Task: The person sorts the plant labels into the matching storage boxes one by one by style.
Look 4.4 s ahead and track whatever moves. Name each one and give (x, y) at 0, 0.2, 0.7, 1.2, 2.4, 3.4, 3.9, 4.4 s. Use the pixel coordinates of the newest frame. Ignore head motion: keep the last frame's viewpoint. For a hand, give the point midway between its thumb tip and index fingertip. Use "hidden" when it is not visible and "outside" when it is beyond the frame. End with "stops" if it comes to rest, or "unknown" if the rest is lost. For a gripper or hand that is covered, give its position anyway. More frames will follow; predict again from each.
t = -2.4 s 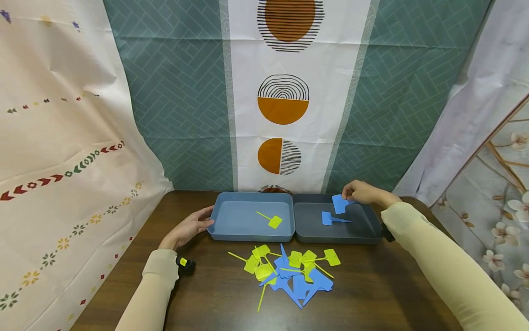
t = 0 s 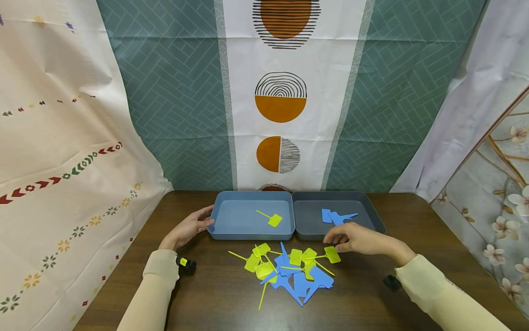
yellow thin-stemmed plant label: (331, 255) (331, 255) (331, 256) (331, 258) (337, 261) (327, 227) (309, 212) (296, 203)
right hand: (328, 247) (328, 254) (326, 261) (327, 262) (331, 265) (321, 229) (303, 213) (290, 202)

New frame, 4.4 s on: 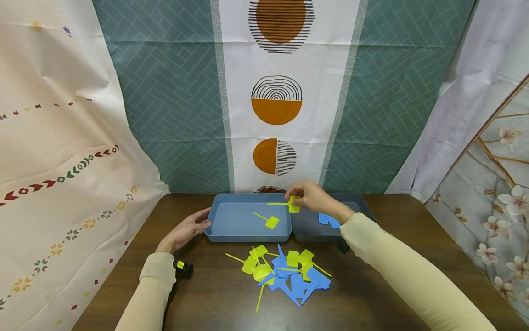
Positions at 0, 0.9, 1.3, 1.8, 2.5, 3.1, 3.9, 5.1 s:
yellow thin-stemmed plant label: (293, 204) (276, 203) (269, 202) (262, 203) (258, 219) stops
right hand: (287, 203) (272, 200) (267, 197) (260, 199) (253, 201) (257, 205) (281, 224) (310, 277)

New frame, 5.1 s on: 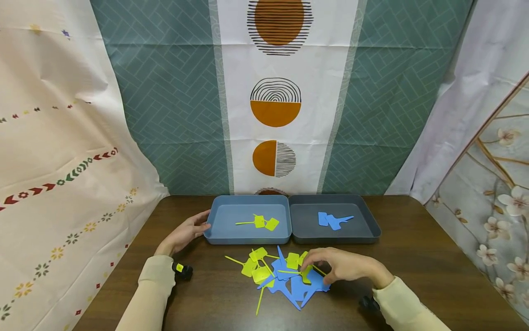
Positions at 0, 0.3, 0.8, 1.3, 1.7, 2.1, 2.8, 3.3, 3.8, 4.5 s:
blue T-shaped plant label: (317, 283) (317, 282) (315, 280) (315, 271) (326, 251) (338, 243) (347, 231) (346, 219) (342, 205) (336, 200)
right hand: (310, 280) (312, 284) (310, 286) (309, 269) (321, 249) (332, 241) (342, 228) (341, 215) (337, 203) (329, 194)

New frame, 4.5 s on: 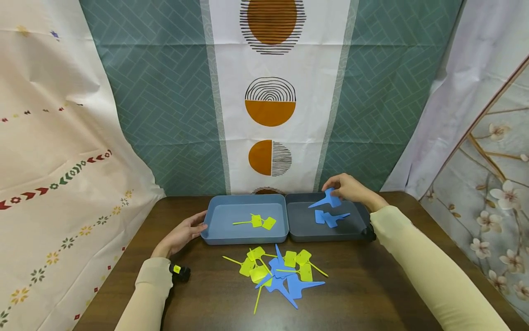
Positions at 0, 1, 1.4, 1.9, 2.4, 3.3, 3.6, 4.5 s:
blue T-shaped plant label: (331, 199) (323, 200) (317, 217) stops
right hand: (325, 192) (319, 193) (321, 195) (320, 194) (316, 196) (312, 212) (306, 220) (302, 253)

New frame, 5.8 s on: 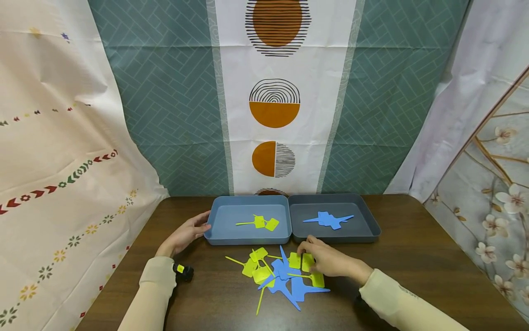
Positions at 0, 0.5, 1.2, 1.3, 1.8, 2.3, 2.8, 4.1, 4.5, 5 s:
yellow thin-stemmed plant label: (308, 262) (310, 258) (306, 251) (307, 249) (303, 241) (293, 234) (281, 221) (260, 233) stops
right hand: (302, 265) (303, 257) (300, 249) (299, 246) (296, 236) (287, 230) (273, 215) (255, 202) (258, 206) (262, 208)

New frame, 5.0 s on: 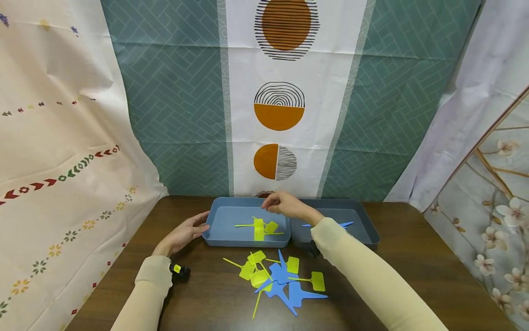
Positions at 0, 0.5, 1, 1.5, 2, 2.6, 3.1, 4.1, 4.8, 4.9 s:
right hand: (263, 210) (272, 215) (285, 221) (293, 231) (304, 246) (313, 269) (314, 280) stops

